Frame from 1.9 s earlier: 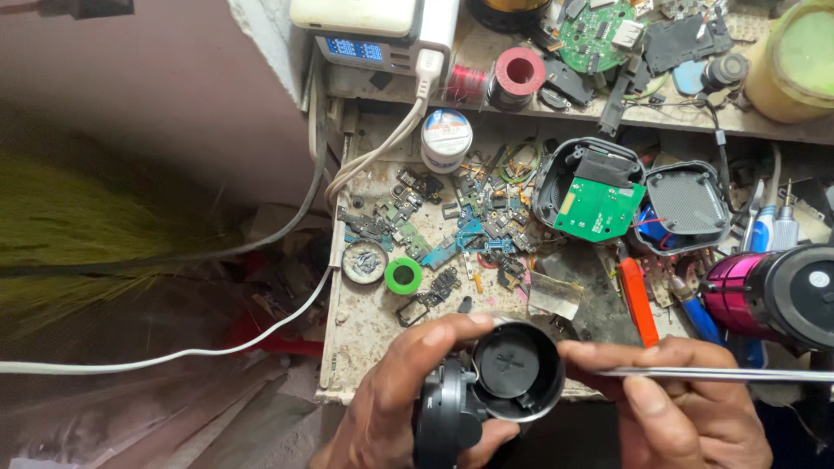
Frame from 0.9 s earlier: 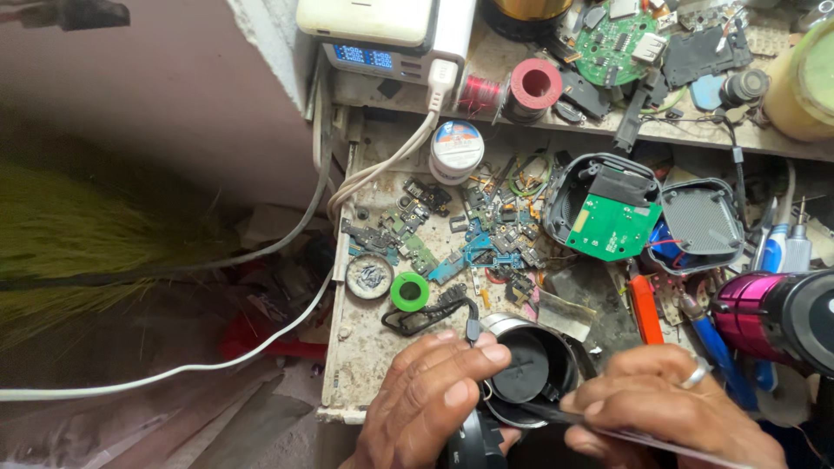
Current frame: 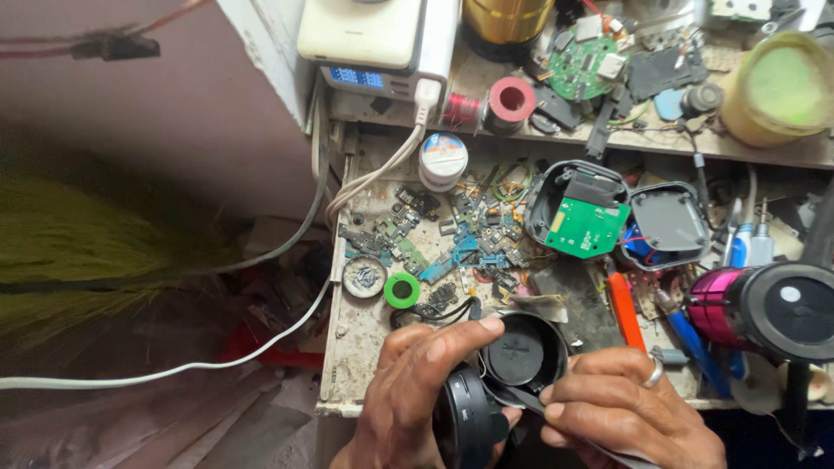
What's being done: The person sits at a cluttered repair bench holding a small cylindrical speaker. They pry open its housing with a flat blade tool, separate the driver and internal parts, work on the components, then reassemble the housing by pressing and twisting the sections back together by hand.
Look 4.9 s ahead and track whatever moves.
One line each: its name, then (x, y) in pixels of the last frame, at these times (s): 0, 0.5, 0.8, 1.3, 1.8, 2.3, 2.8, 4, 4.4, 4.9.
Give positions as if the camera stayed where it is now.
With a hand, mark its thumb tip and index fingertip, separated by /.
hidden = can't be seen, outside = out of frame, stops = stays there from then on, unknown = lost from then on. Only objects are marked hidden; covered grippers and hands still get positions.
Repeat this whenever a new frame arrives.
silver and black cylindrical speaker: (500, 378) (509, 383) (511, 378) (509, 380) (504, 381) (512, 386) (512, 374) (548, 407) (584, 407) (567, 407)
metal tweezers: (586, 435) (610, 457) (580, 449) (585, 459) (627, 429) (677, 441) (550, 408) (751, 434) (778, 437) outside
left hand: (514, 401)/(449, 341) (517, 403)/(427, 334) (514, 402)/(430, 329) (513, 401)/(432, 328) (514, 402)/(430, 330) (517, 404)/(439, 341) (515, 399)/(435, 339) (586, 443)/(502, 305) (618, 443)/(604, 290) outside/(583, 336)
right hand: (536, 426)/(553, 405) (537, 436)/(551, 415) (534, 453)/(545, 418) (537, 433)/(535, 407) (570, 404)/(590, 402) (599, 423)/(618, 408) (553, 433)/(563, 406) (702, 437)/(715, 410) (729, 433)/(729, 401) (775, 468)/(773, 433)

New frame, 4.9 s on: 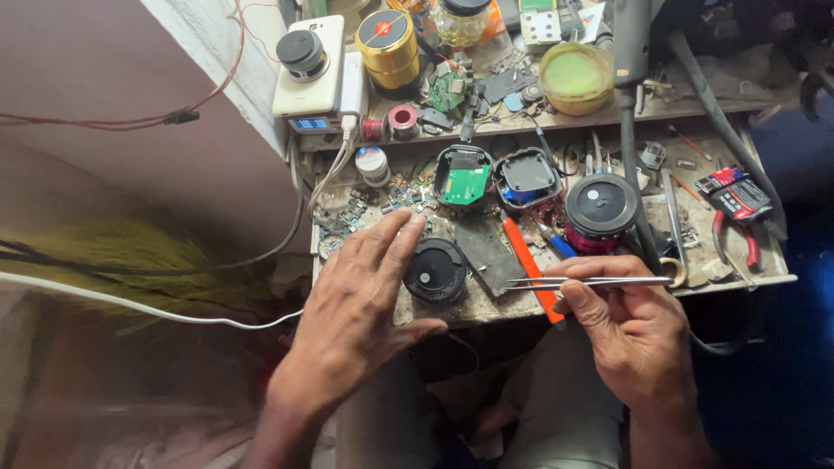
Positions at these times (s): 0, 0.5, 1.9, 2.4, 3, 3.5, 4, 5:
silver and black cylindrical speaker: (434, 271) (449, 283) (423, 361) (436, 364) (421, 336) (445, 338) (434, 395) (410, 425)
metal tweezers: (589, 281) (590, 275) (509, 228) stops
left hand: (438, 331)/(419, 216) (441, 314)/(463, 246) (441, 422)/(405, 314) (459, 421)/(433, 319) (438, 398)/(406, 290) (438, 372)/(426, 291) (428, 464)/(417, 341) outside/(398, 379)
right hand: (571, 288)/(571, 270) (573, 280)/(572, 255) (446, 403)/(445, 295) (466, 401)/(445, 301) (463, 361)/(425, 313) (432, 376)/(434, 307) (454, 465)/(439, 340) outside/(415, 368)

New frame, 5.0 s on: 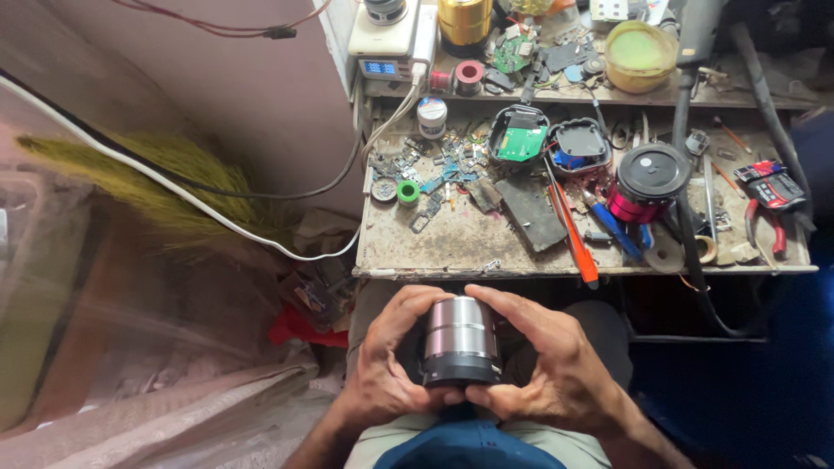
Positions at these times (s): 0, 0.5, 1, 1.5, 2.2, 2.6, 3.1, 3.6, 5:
silver and black cylindrical speaker: (460, 341) (452, 349) (454, 359) (460, 367) (442, 357) (256, 410) (400, 349) (436, 348) (436, 359)
left hand: (463, 398)/(449, 304) (455, 409)/(442, 310) (450, 412)/(445, 316) (450, 420)/(442, 319) (426, 386)/(442, 320) (156, 464)/(242, 334) (363, 387)/(398, 299) (408, 364)/(438, 335) (385, 375)/(443, 339)
right hand: (474, 398)/(472, 290) (465, 415)/(466, 298) (463, 413)/(463, 314) (481, 420)/(466, 318) (499, 422)/(475, 311) (546, 382)/(524, 304) (509, 409)/(497, 322) (439, 390)/(463, 312) (401, 420)/(463, 311)

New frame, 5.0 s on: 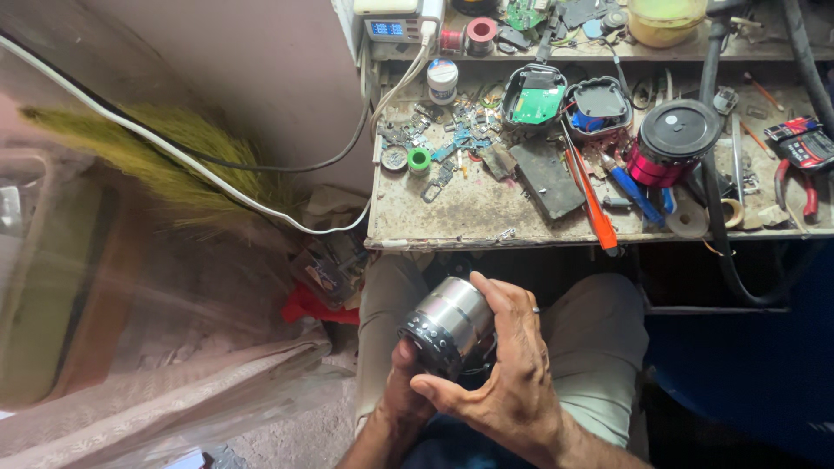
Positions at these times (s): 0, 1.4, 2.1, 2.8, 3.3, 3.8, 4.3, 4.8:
silver and black cylindrical speaker: (451, 327) (428, 326) (461, 361) (496, 356) (503, 369) (504, 371) (497, 367) (492, 364)
left hand: (399, 344)/(456, 309) (376, 346)/(449, 303) (464, 407)/(435, 316) (486, 405)/(467, 316) (489, 416)/(476, 324) (491, 414)/(479, 325) (500, 420)/(481, 335) (493, 411)/(480, 334)
right hand: (417, 385)/(479, 276) outside (486, 412)/(471, 303) (505, 413)/(494, 310) (522, 422)/(500, 320) (523, 426)/(498, 325) (511, 415)/(497, 334) (496, 417)/(492, 328)

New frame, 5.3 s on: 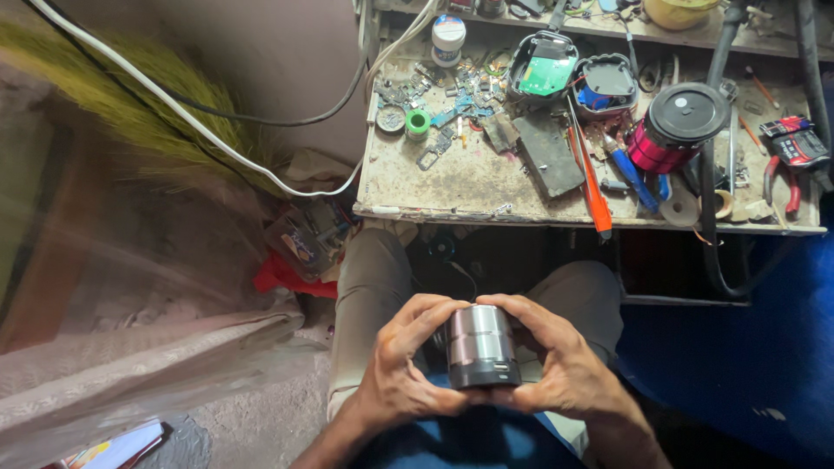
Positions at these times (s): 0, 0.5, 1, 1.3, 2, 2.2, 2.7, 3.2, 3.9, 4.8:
silver and black cylindrical speaker: (481, 347) (489, 350) (470, 323) (450, 336) (462, 324) (467, 331) (462, 334) (466, 326) (463, 315) (476, 324)
left hand: (479, 398)/(465, 306) (509, 391)/(462, 288) (493, 366)/(434, 257) (432, 329)/(446, 258) (444, 334)/(448, 261) (466, 374)/(468, 266) (462, 357)/(458, 274) (479, 351)/(460, 262) (490, 346)/(445, 249) (472, 351)/(464, 239)
right hand: (495, 399)/(480, 306) (519, 400)/(490, 305) (495, 382)/(483, 294) (447, 390)/(458, 289) (429, 363)/(474, 278) (427, 366)/(478, 282) (426, 369)/(483, 294) (433, 360)/(479, 280) (447, 353)/(453, 281) (440, 362)/(476, 280)

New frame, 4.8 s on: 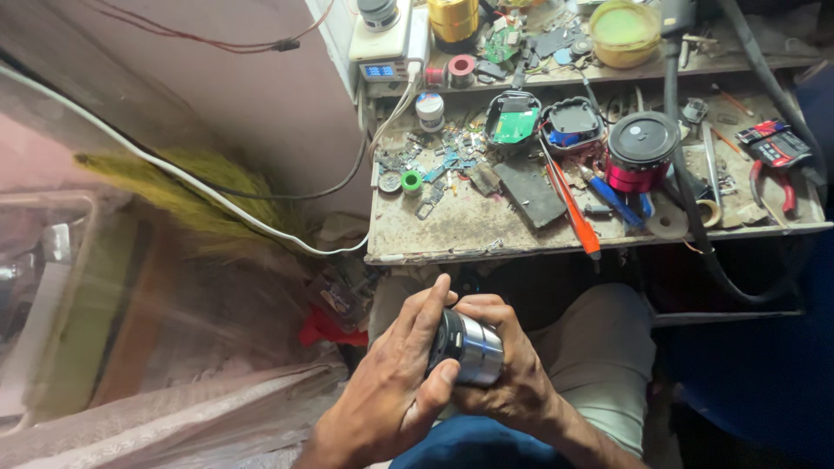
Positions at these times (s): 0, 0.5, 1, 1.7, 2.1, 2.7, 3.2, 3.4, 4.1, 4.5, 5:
silver and black cylindrical speaker: (465, 348) (466, 366) (467, 371) (475, 350) (481, 355) (473, 361) (467, 388) (464, 396) (459, 398) (444, 414) (436, 408)
left hand: (454, 370)/(440, 274) (464, 386)/(449, 304) (466, 394)/(454, 309) (497, 396)/(454, 304) (514, 439)/(461, 309) (477, 397)/(460, 316) (465, 428)/(461, 339) (467, 433)/(450, 348) (473, 448)/(443, 349) outside/(421, 360) (451, 459)/(416, 356)
right hand: (445, 389)/(468, 310) (442, 405)/(466, 325) (441, 405)/(469, 326) (443, 364)/(501, 333) (458, 411)/(506, 338) (444, 389)/(500, 321) (477, 412)/(475, 321) (485, 430)/(477, 329) outside/(481, 330) (470, 462)/(462, 346) (470, 453)/(456, 343)

